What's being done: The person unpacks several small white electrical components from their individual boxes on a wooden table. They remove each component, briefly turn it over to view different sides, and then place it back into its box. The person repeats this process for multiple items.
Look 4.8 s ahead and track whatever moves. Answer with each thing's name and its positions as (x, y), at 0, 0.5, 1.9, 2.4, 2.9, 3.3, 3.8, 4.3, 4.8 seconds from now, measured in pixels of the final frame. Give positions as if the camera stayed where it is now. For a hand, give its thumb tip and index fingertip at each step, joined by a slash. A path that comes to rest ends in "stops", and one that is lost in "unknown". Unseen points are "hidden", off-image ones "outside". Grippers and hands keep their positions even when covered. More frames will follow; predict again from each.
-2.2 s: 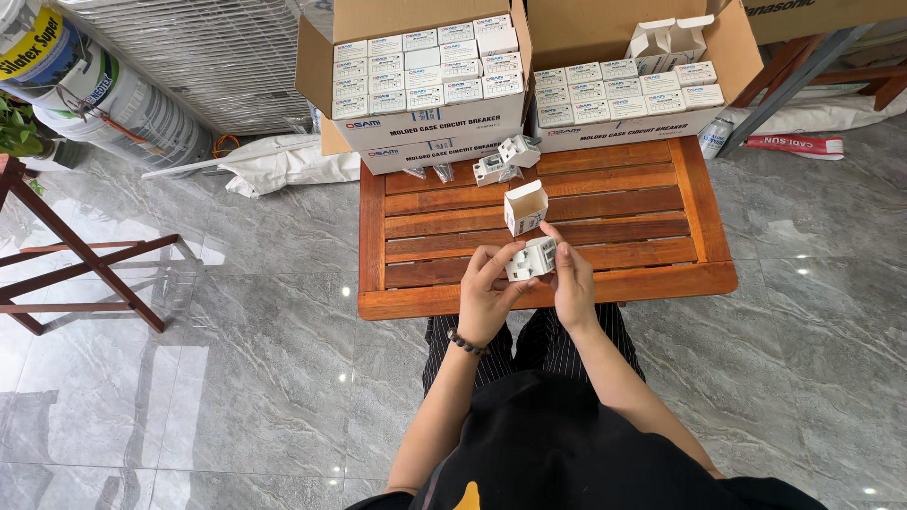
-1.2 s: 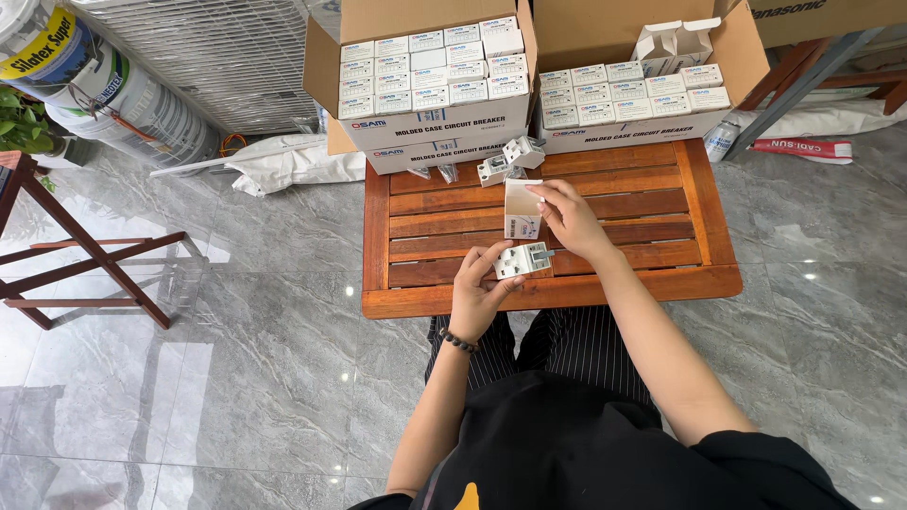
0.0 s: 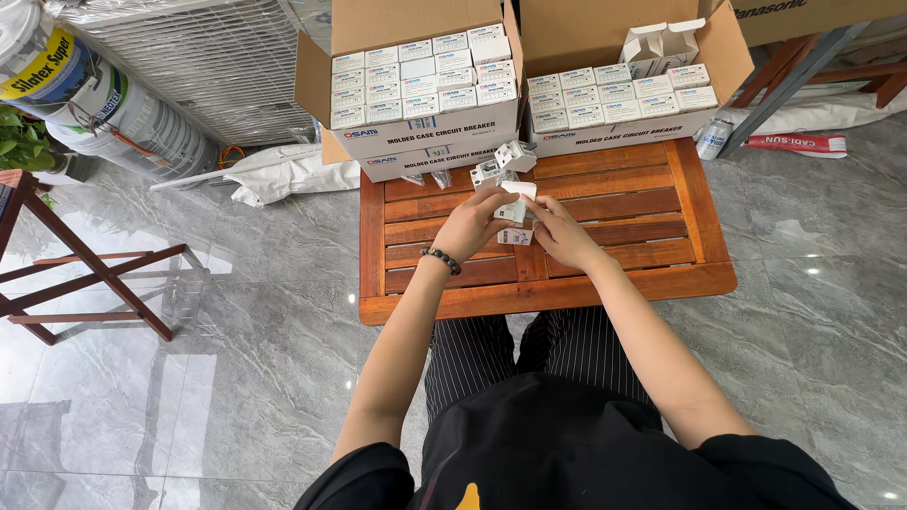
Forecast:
white circuit breaker: (510, 210) (512, 217) (519, 236) stops
small clear bag of screws: (414, 180) (414, 180) (414, 180) (413, 190) (488, 226) (511, 250) (524, 254) stops
left hand: (512, 222)/(515, 198) (513, 227)/(516, 205) (448, 206)/(427, 184) (419, 194)/(416, 193) (487, 233)/(475, 233) (504, 250)/(486, 248) (522, 257)/(513, 234) (533, 266)/(532, 258) (521, 267)/(516, 265)
right hand: (536, 226)/(518, 197) (534, 229)/(518, 200) (521, 252)/(526, 216) (524, 249)/(525, 214) (529, 241)/(527, 236) (521, 254)/(520, 243) (523, 262)/(523, 243) (529, 264)/(534, 224) (532, 257)/(528, 255)

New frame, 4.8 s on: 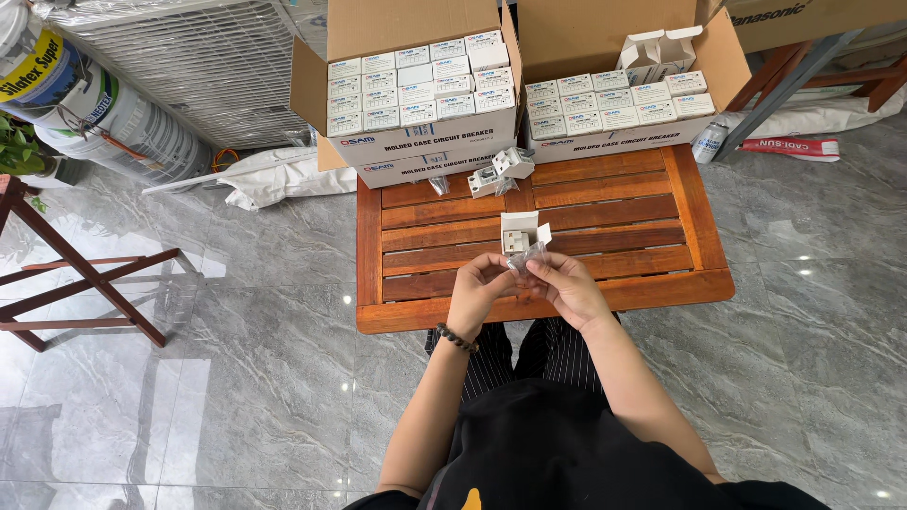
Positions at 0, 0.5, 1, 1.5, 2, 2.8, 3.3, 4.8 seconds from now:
small clear bag of screws: (523, 264) (522, 263) (511, 261) (521, 262) (518, 268) (530, 241) hidden hidden
left hand: (519, 272)/(513, 270) (513, 260)/(509, 261) (507, 263)/(506, 262) (513, 271)/(513, 267) (512, 268)/(507, 264) (523, 232)/(526, 228) (532, 247)/(536, 229) (509, 253)/(517, 233)
right hand: (529, 262)/(525, 260) (532, 257)/(524, 256) (530, 258)/(515, 253) (534, 256)/(534, 249) (515, 277)/(517, 257) (538, 249)/(538, 229) (544, 246)/(542, 231) (536, 247)/(531, 227)

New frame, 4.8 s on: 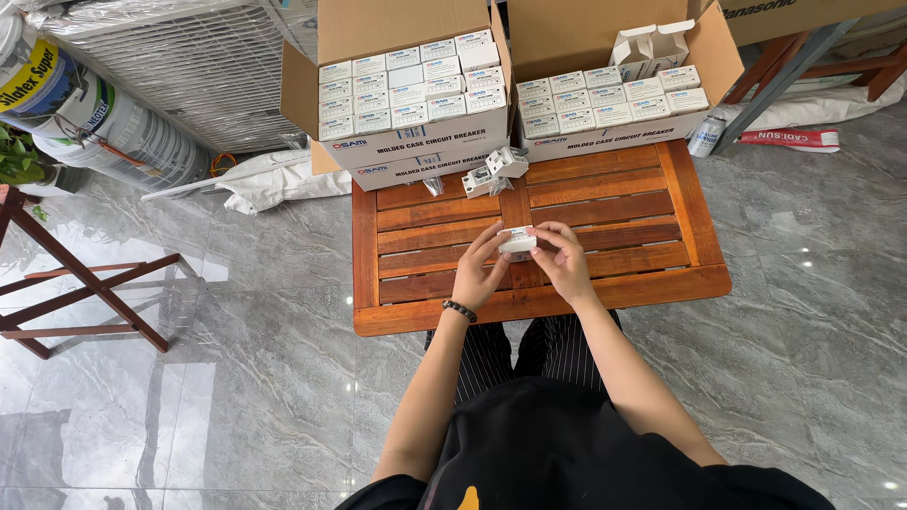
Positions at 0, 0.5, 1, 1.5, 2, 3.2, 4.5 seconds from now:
small white product box: (517, 242) (517, 243) (519, 243) (557, 222) (548, 49) (527, 81) (535, 84)
small white product box: (635, 51) (635, 51) (635, 51) (635, 51) (635, 51) (635, 51) (635, 70)
left hand: (505, 252)/(512, 232) (504, 251)/(515, 236) (504, 264)/(515, 240) (488, 251)/(485, 231) (487, 253)/(484, 234) stops
right hand: (532, 246)/(527, 226) (532, 246)/(525, 236) (518, 256)/(527, 246) (562, 230)/(550, 202) (555, 59)/(544, 24) (518, 104)/(523, 81) (634, 70)/(637, 67)

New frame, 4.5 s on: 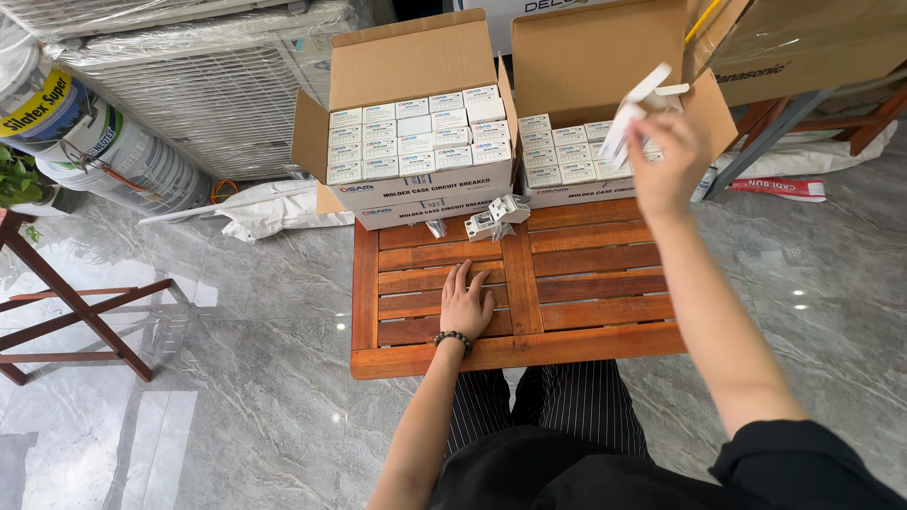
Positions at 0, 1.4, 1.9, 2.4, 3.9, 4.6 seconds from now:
small white product box: (631, 125) (516, 280) (520, 249) stops
white circuit breaker: (482, 225) (482, 225) (482, 225) (482, 225) (508, 303) (521, 308)
left hand: (488, 293)/(486, 272) (502, 300)/(495, 271) (500, 301)/(494, 271) (481, 272)/(471, 248) (500, 317)/(489, 280) (506, 325)/(480, 280)
right hand: (630, 124)/(633, 123) (515, 294)/(529, 260) (517, 260)/(533, 227) (527, 313)/(539, 281) (513, 332)/(529, 280) (531, 328)/(548, 287)

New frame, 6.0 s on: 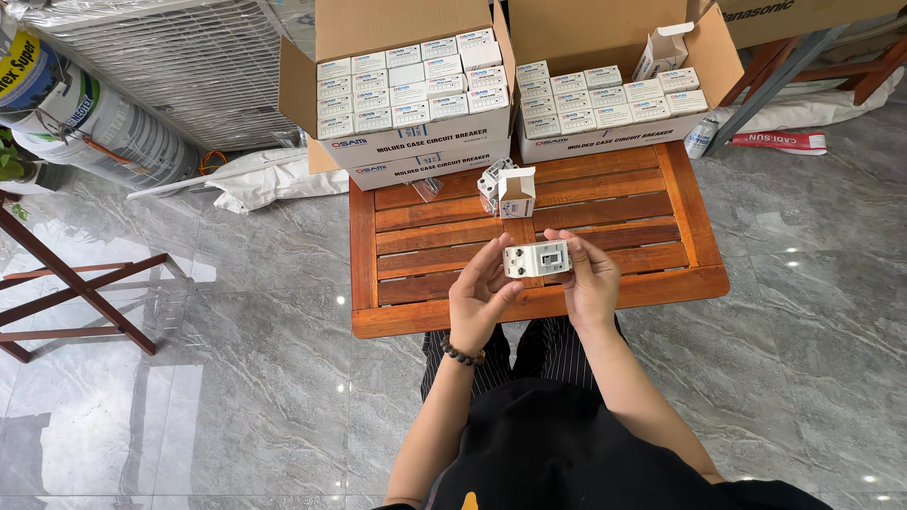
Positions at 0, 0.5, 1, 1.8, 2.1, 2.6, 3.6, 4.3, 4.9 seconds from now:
right hand: (574, 240)/(562, 231) (590, 247)/(556, 230) (547, 268)/(543, 230) (550, 275)/(532, 234) (523, 281)/(525, 236) (550, 254)/(525, 234) (550, 253)/(547, 233) (539, 265)/(535, 228) (577, 248)/(527, 234)

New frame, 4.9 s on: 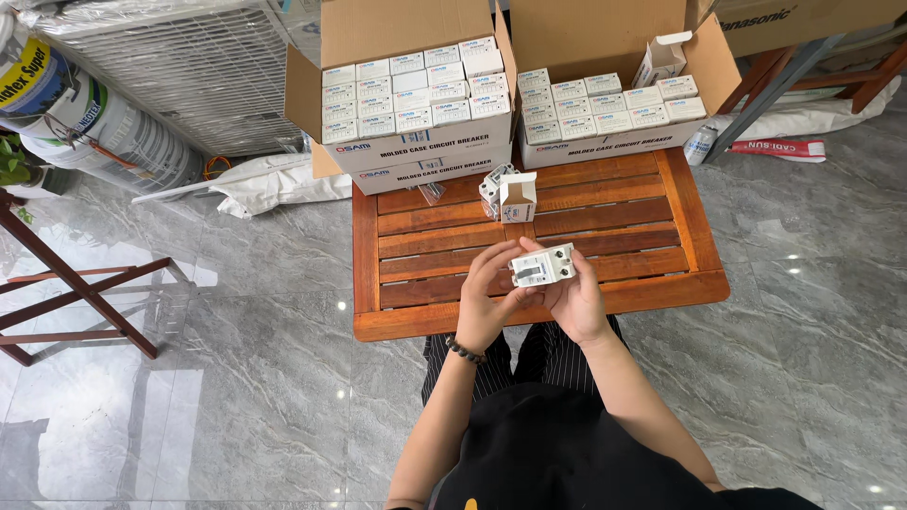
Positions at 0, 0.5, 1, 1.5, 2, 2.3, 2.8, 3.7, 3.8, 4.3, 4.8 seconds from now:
white circuit breaker: (541, 266) (525, 262) (527, 264) (527, 263) (524, 260) (523, 265) (519, 264) (528, 262) (530, 262) (514, 258) (513, 262)
left hand: (533, 286)/(517, 245) (520, 277)/(510, 246) (524, 278)/(515, 250) (523, 278)/(515, 249) (536, 286)/(512, 234) (542, 266)/(516, 245) (527, 264)/(503, 231) (517, 279)/(511, 240) (519, 281)/(512, 241) (503, 274)/(482, 234) (506, 278)/(489, 241)
right hand: (577, 250)/(528, 236) (555, 258)/(553, 221) (535, 259)/(538, 231) (544, 256)/(538, 232) (526, 274)/(536, 236) (523, 275)/(530, 241) (521, 276)/(529, 244) (526, 263)/(529, 235) (537, 261)/(532, 235) (518, 275)/(525, 228) (535, 265)/(520, 245)

